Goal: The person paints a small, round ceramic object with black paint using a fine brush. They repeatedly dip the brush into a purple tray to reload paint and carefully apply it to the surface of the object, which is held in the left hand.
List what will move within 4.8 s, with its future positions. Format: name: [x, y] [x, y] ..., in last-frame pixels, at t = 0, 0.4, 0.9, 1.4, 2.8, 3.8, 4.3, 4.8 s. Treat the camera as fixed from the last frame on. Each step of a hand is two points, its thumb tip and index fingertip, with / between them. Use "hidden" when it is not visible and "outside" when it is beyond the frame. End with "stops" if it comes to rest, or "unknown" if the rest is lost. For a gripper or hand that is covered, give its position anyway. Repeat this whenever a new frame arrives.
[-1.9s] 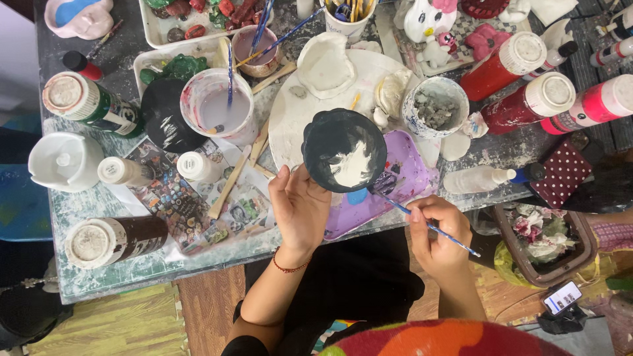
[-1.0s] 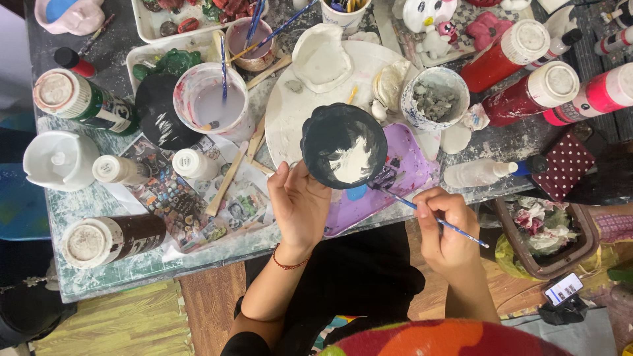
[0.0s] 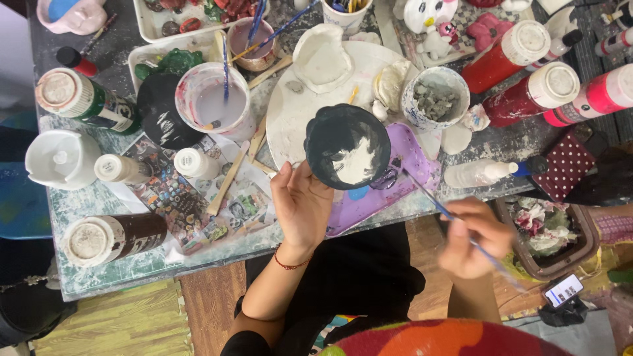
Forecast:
small black-painted ceramic bowl: [347, 146] [357, 154] [360, 155] [361, 156] [362, 155] [358, 149] [355, 150] [343, 145]
fine blue-handled paintbrush: [458, 224] [437, 254] [462, 257] [464, 253] [478, 239] [421, 256] [475, 236] [449, 225]
left hand: [284, 167]/[329, 151] [289, 171]/[336, 159] [292, 169]/[340, 157] [293, 169]/[342, 159] [295, 168]/[341, 157] [293, 169]/[339, 148] [291, 171]/[333, 153] [282, 170]/[322, 152]
right hand: [454, 220]/[471, 217] [437, 261]/[455, 261] [471, 264]/[478, 251] [476, 254]/[485, 245] [483, 228]/[492, 219] [413, 247]/[427, 249] [467, 223]/[476, 219] [447, 222]/[451, 215]

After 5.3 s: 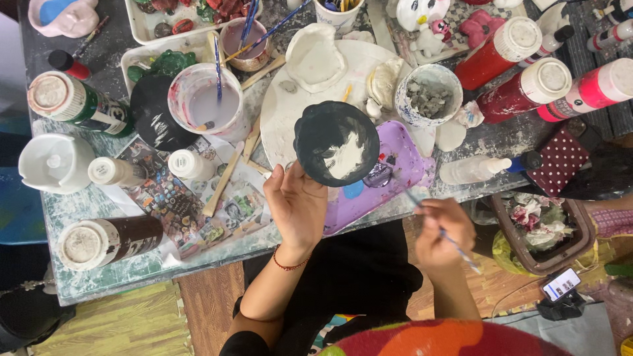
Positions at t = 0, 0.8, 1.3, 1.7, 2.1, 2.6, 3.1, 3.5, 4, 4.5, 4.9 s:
small black-painted ceramic bowl: [336, 143] [333, 143] [331, 142] [329, 142] [327, 142] [325, 142] [336, 145] [345, 151] stops
fine blue-handled paintbrush: [435, 222] [440, 213] [422, 218] [428, 218] [429, 213] [421, 206] [448, 213] [448, 230] [440, 231] [429, 209] [435, 207]
left hand: [275, 169]/[315, 148] [272, 170]/[315, 148] [269, 168]/[312, 147] [267, 168]/[309, 147] [265, 169]/[311, 146] [265, 169]/[306, 146] [272, 168]/[318, 154] [277, 171]/[324, 155] [279, 169]/[327, 152] stops
right hand: [430, 215]/[434, 213] [435, 208]/[440, 207] [420, 215]/[427, 211] [424, 213]/[428, 207] [422, 208]/[428, 204] [413, 200]/[418, 196] [466, 211]/[458, 207] [448, 229]/[461, 215] [447, 223]/[455, 213] [431, 203]/[436, 197] [443, 203]/[444, 194]

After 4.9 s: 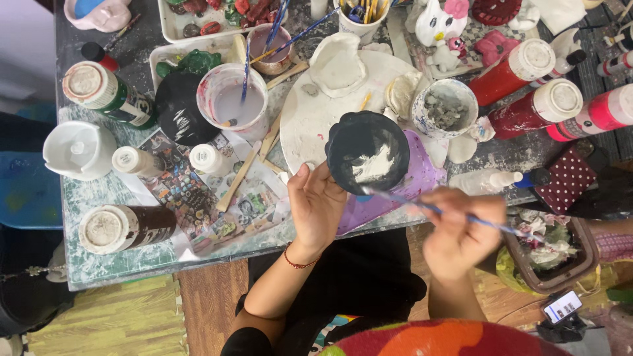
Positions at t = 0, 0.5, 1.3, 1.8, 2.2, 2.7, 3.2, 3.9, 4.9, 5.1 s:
small black-painted ceramic bowl: [367, 152] [365, 151] [347, 145] stops
fine blue-handled paintbrush: [450, 214] [442, 198] [442, 211] [436, 205] [447, 209] [458, 208] [456, 202] [460, 204] [442, 198] [446, 203]
left hand: [301, 167]/[348, 152] [300, 167]/[346, 151] [285, 166]/[332, 147] [287, 165]/[334, 146] [288, 165]/[335, 146] [287, 165]/[333, 146] stops
right hand: [458, 209]/[459, 202] [458, 201]/[460, 196] [433, 199]/[431, 197] [430, 195]/[428, 197] [442, 197]/[440, 200] [454, 200]/[452, 198] [456, 191]/[449, 194] [459, 195]/[450, 196] [438, 188]/[430, 191] [445, 193]/[438, 198]

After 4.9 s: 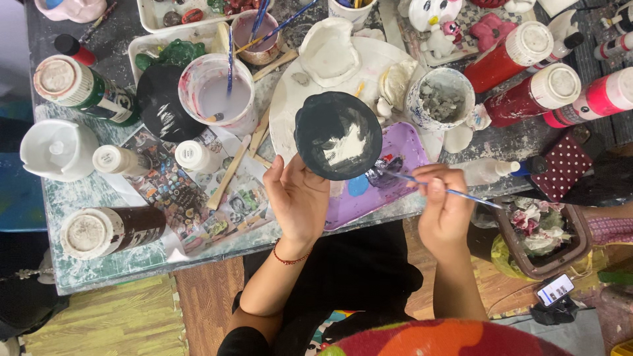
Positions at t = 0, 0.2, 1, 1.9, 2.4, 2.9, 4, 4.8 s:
small black-painted ceramic bowl: [338, 135] [339, 136] [350, 141] [367, 147] [367, 147] [341, 137] stops
fine blue-handled paintbrush: [440, 189] [444, 194] [486, 224] [432, 242] [467, 219] [456, 209] [439, 198] [446, 203]
left hand: [274, 160]/[323, 139] [275, 160]/[322, 138] [284, 163]/[331, 147] [299, 162]/[349, 147] [298, 164]/[347, 147] [277, 161]/[324, 140] stops
right hand: [436, 179]/[427, 182] [443, 185]/[436, 189] [474, 233]/[482, 211] [423, 237]/[421, 224] [476, 212]/[466, 198] [464, 206]/[460, 194] [428, 189]/[427, 187] [437, 191]/[434, 189]

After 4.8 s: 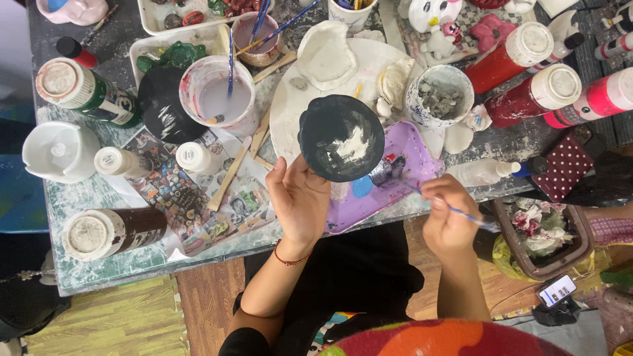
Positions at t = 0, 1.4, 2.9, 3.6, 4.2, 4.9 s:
small black-painted ceramic bowl: [341, 137] [338, 137] [341, 137] [169, 123] [308, 127] [304, 128]
fine blue-handled paintbrush: [445, 205] [458, 194] [464, 216] [265, 56] [446, 210] [443, 227]
left hand: [277, 162]/[325, 139] [275, 162]/[322, 139] [275, 163]/[325, 140] [137, 183]/[163, 141] [250, 165]/[292, 133] [247, 163]/[287, 137]
right hand: [436, 193]/[433, 191] [459, 186]/[448, 187] [467, 199]/[468, 190] [258, 52]/[268, 52] [455, 208]/[452, 204] [441, 221]/[439, 214]

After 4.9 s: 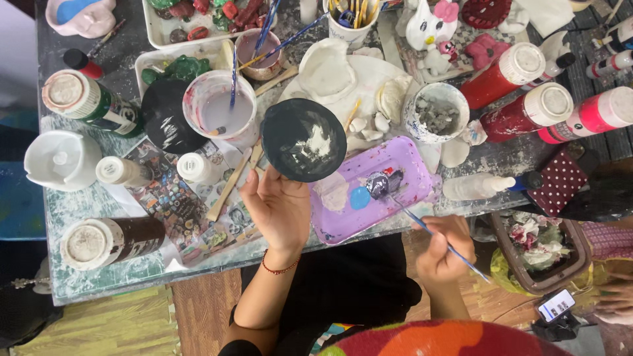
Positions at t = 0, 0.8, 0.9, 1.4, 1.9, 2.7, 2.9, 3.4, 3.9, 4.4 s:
fine blue-handled paintbrush: [438, 238] [428, 237] [436, 231] [447, 231] [444, 234] [432, 236] [429, 239] [425, 240] [424, 243] [441, 242]
right hand: [436, 232]/[434, 226] [429, 235]/[431, 230] [436, 229]/[433, 223] [447, 224]/[444, 221] [442, 230]/[442, 226] [427, 231]/[434, 225] [426, 233]/[430, 230] [420, 230]/[421, 229] [417, 232]/[415, 230] [434, 234]/[438, 232]

